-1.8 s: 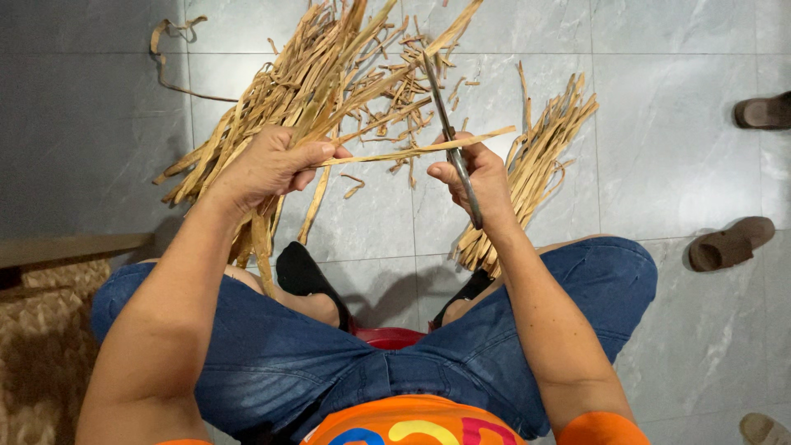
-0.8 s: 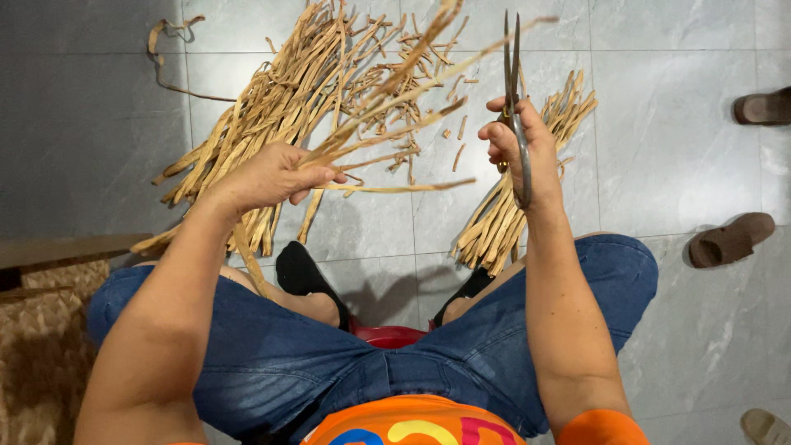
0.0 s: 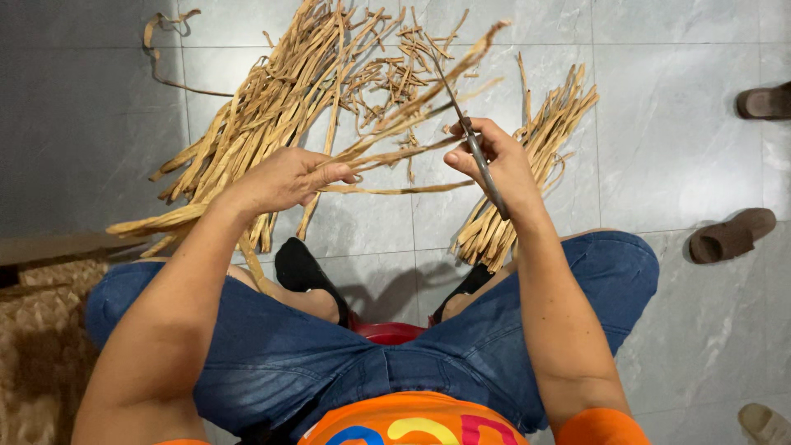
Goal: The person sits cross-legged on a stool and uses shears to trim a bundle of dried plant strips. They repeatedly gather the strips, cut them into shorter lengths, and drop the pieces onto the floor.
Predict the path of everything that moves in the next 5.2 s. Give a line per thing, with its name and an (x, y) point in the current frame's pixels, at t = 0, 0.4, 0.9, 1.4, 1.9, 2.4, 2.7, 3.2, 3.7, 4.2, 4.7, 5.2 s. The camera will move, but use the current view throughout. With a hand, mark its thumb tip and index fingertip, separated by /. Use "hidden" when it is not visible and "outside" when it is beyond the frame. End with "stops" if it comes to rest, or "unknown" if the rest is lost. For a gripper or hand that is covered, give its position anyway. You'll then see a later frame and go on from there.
metal shears: (470, 133) (467, 130) (443, 136) (429, 171) (555, 168) (576, 97) (575, 112) (545, 99) (544, 98) (491, 125) (451, 141) (412, 153)
bundle of dried plant strips: (315, 173) (313, 174) (295, 100) (417, 143) (530, 161) hidden hidden hidden hidden hidden hidden hidden
bundle of dried plant strips: hidden hidden hidden hidden hidden hidden hidden (279, 121) (340, 158) (317, 91) (332, 95) (346, 90)
left hand: (347, 170)/(352, 183) (344, 168)/(350, 178) (318, 56)/(322, 77) (383, 97)/(370, 74) (281, 116)/(278, 112) (266, 194)/(240, 179) (259, 198)/(239, 182) (284, 171)/(273, 159) (345, 178)/(352, 173) (324, 82)/(329, 56) (354, 94)/(354, 71) (378, 111)/(380, 97)
right hand: (447, 159)/(456, 134) (446, 153)/(453, 138) (412, 168)/(432, 125) (411, 176)/(426, 157) (525, 181)/(552, 186) (550, 122)/(569, 111) (549, 125)/(566, 112) (523, 108)/(537, 98) (522, 110)/(536, 96) (482, 125)/(479, 120) (442, 143)/(432, 139) (390, 182)/(403, 159)

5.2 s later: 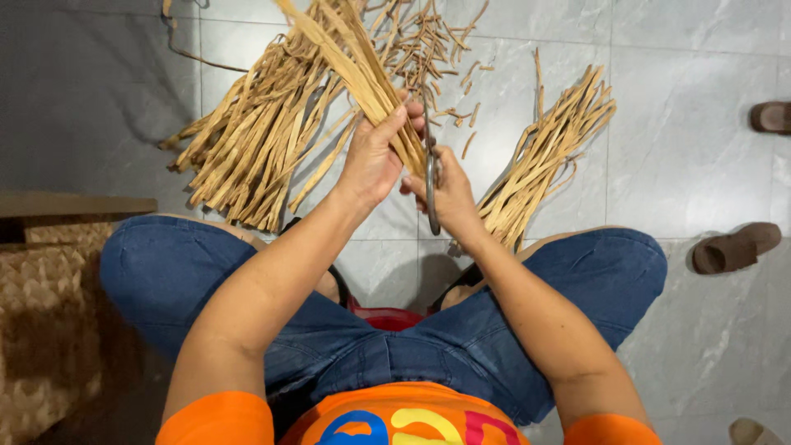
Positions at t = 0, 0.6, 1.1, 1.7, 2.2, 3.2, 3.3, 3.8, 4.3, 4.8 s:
metal shears: (429, 151) (405, 194) (478, 144) (511, 122) (484, 148) (485, 148) (478, 150) (472, 158) (510, 133) (507, 127)
bundle of dried plant strips: (368, 84) (303, 78) (347, 105) (358, 122) (357, 130) (360, 143) (360, 146) (357, 141) (350, 149) (336, 108)
left hand: (398, 106)/(401, 93) (294, 5)/(316, 8) (368, 88)/(388, 95) (390, 123)/(401, 124) (393, 127)/(399, 128) (403, 137)/(402, 128) (402, 143)/(400, 136) (397, 138)/(394, 134) (396, 144)/(393, 141) (376, 99)/(376, 92)
right hand: (405, 179)/(419, 156) (387, 217)/(395, 199) (453, 170)/(462, 140) (484, 146)/(487, 130) (456, 170)/(469, 143) (460, 172)/(472, 151) (458, 176)/(468, 153) (451, 179)/(460, 166) (482, 150)/(490, 135) (470, 148)/(482, 136)

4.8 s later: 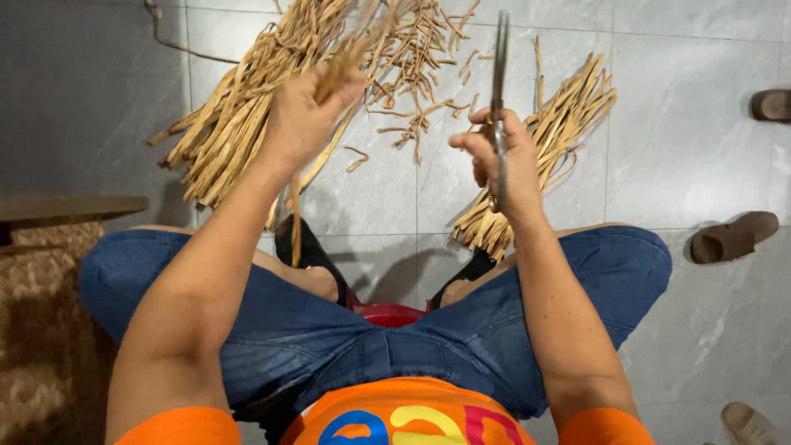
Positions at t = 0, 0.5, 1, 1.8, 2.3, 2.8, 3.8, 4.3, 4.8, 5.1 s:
metal shears: (498, 114) (394, 197) (521, 169) (632, 121) (618, 129) (589, 113) (440, 140) (445, 146) (476, 128) (476, 131)
bundle of dried plant strips: (319, 96) (357, 134) (531, 151) hidden hidden hidden hidden hidden hidden hidden
bundle of dried plant strips: hidden hidden hidden hidden (315, 130) (339, 135) (406, 105) (359, 96) (347, 83) (348, 83)
left hand: (361, 87)/(361, 79) (321, 39)/(352, 58) (315, 60)/(318, 57) (298, 170)/(287, 157) (303, 188)/(282, 170) (340, 158)/(342, 154) (418, 103)/(422, 97) (353, 52)/(362, 47) (339, 60)/(343, 40) (346, 60)/(348, 41)
right hand: (460, 137)/(473, 124) (368, 211)/(375, 178) (519, 167)/(524, 160) (623, 117)/(618, 119) (594, 135)/(599, 135) (562, 117)/(570, 115) (419, 154)/(432, 140) (423, 147)/(434, 139) (462, 127)/(459, 130) (461, 131)/(458, 135)

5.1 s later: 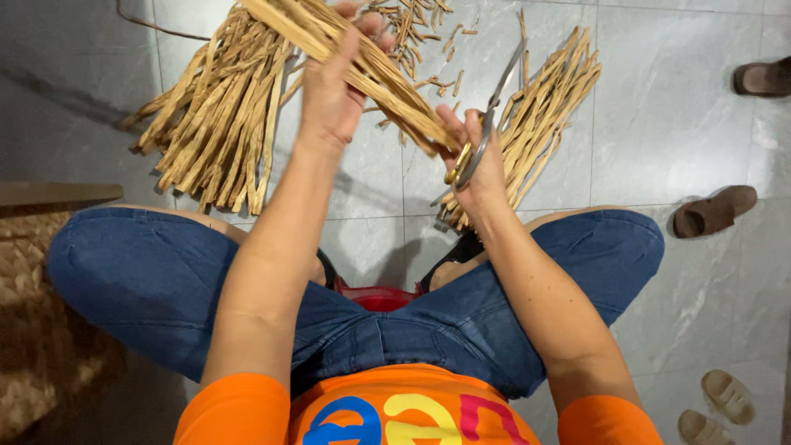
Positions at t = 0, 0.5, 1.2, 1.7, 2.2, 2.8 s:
metal shears: (489, 117) (425, 138) (420, 157) (483, 106) (496, 98) (440, 150)
bundle of dried plant strips: (352, 59) (360, 51) (259, 32) (266, 44) (319, 95) (311, 101)
left hand: (351, 33)/(353, 11) (377, 46)/(387, 35) outside (306, 25)/(318, 30) (362, 104)/(370, 102) (354, 100)/(349, 106)
right hand: (474, 117)/(469, 120) (401, 159)/(415, 143) (405, 184)/(411, 161) (459, 134)/(465, 98) (473, 120)/(473, 97) (419, 174)/(423, 143)

